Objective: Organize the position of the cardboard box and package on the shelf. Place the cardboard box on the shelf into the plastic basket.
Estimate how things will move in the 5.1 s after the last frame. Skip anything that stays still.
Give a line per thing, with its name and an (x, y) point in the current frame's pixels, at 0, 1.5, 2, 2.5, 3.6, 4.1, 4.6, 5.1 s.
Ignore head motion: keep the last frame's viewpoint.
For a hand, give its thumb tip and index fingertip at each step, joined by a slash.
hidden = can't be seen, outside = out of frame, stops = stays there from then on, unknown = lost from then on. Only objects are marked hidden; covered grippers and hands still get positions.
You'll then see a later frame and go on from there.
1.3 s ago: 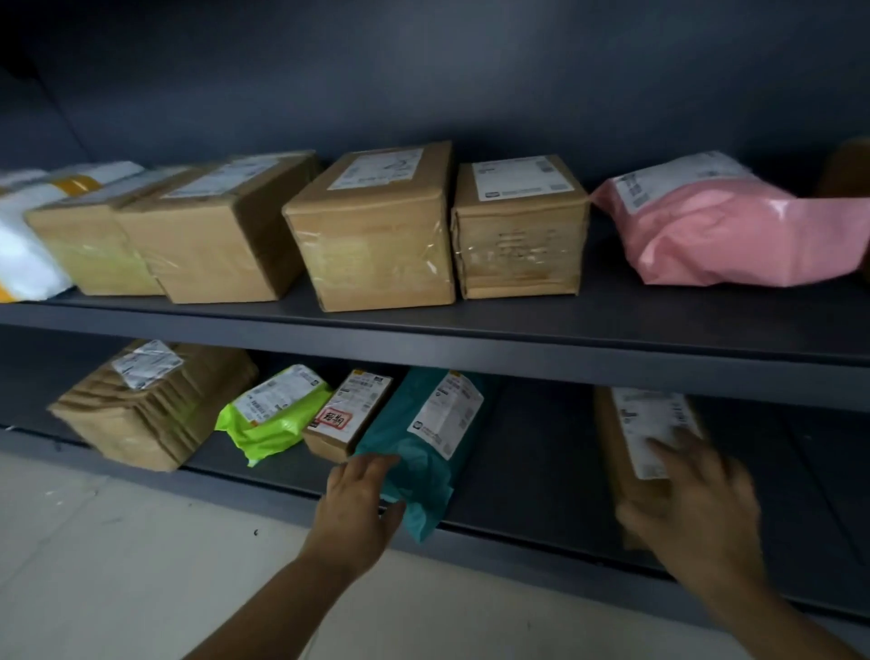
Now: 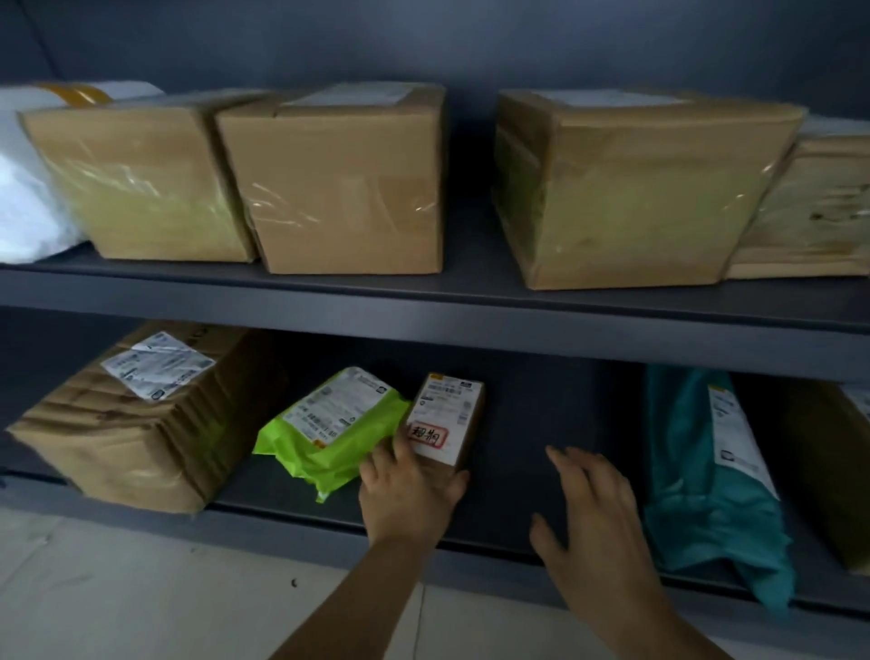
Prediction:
small cardboard box with red sticker: (443, 422) (669, 466) (426, 449) hidden (674, 520) hidden hidden hidden
lime green mailer bag: (333, 426) (535, 453) (549, 438) (549, 438) (549, 438) (549, 438) (549, 438) hidden
crumpled cardboard box: (143, 412) (143, 412) (132, 408) (156, 407) (316, 420) (316, 420) hidden hidden
left hand: (468, 471)/(397, 423) (579, 544)/(554, 455) (176, 451)/(123, 396) (177, 448)/(132, 391) (534, 590)/(551, 415) outside unknown
right hand: (534, 544)/(549, 460) (630, 528)/(676, 444) (417, 548)/(442, 432) unknown

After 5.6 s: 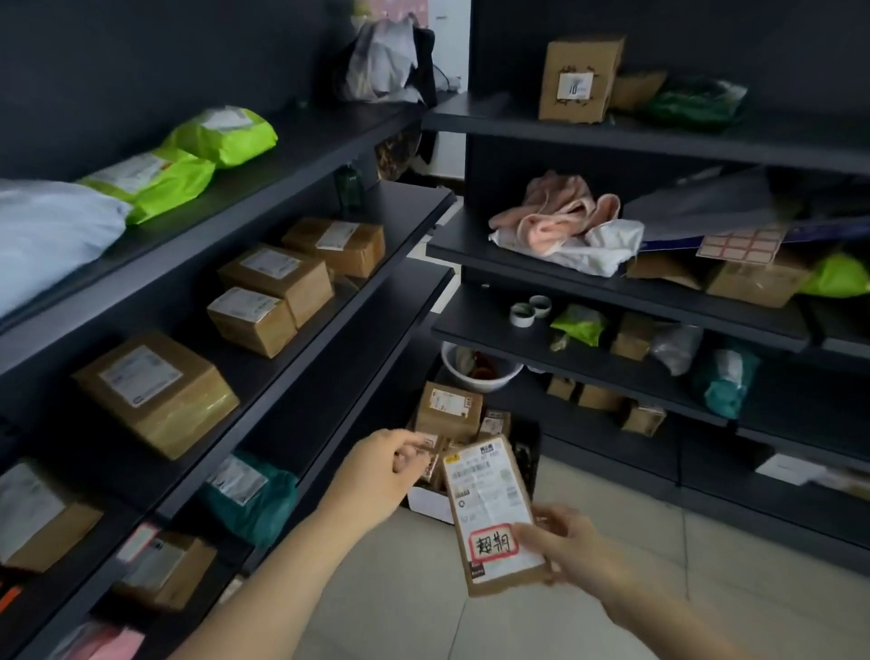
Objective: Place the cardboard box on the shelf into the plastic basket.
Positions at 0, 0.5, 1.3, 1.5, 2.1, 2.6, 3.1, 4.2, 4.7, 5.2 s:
small cardboard box with red sticker: (492, 514) (508, 435) (481, 489) (480, 489) (500, 464) (529, 448) (530, 451) (505, 435) stops
narrow cardboard box with blue sticker: (495, 426) (495, 426) (495, 426) (495, 426) (495, 426) (496, 437) (498, 430) (470, 432) stops
left hand: (428, 452)/(427, 433) (423, 376)/(424, 368) (438, 431)/(437, 422) (446, 437)/(446, 429) (465, 440)/(467, 426) (495, 460)/(500, 442) (502, 460)/(496, 443) (475, 458)/(472, 441) (473, 458)/(471, 440) (473, 451)/(470, 436)
right hand: (509, 525)/(517, 509) (518, 442)/(527, 436) (492, 477)/(488, 474) (491, 476)/(489, 470) (500, 484)/(515, 453) (520, 451)/(546, 444) (520, 455)/(547, 449) (498, 446)/(523, 428) (517, 445)/(511, 417) (512, 450)/(507, 423)

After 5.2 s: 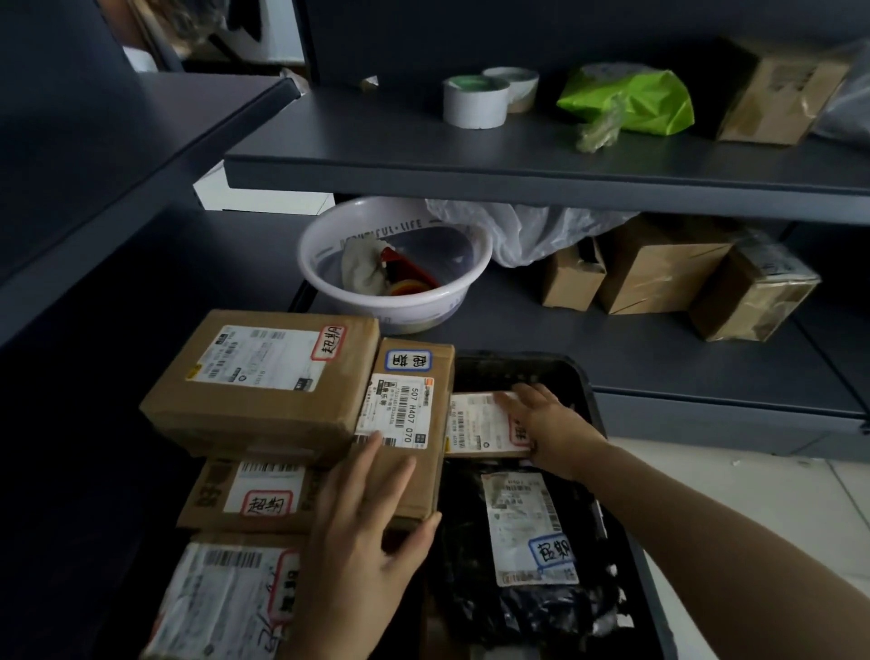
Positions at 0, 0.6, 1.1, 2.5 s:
small cardboard box with red sticker: (489, 425) (499, 432) (527, 429) hidden
narrow cardboard box with blue sticker: (404, 425) (415, 430) (458, 422) (465, 405)
left hand: (435, 512)/(413, 455) (460, 515)/(430, 466) (459, 519)/(429, 425) (345, 438)/(338, 370)
right hand: (525, 447)/(494, 383) (523, 442)/(518, 411) (414, 455)/(477, 405) (478, 431)/(468, 359)

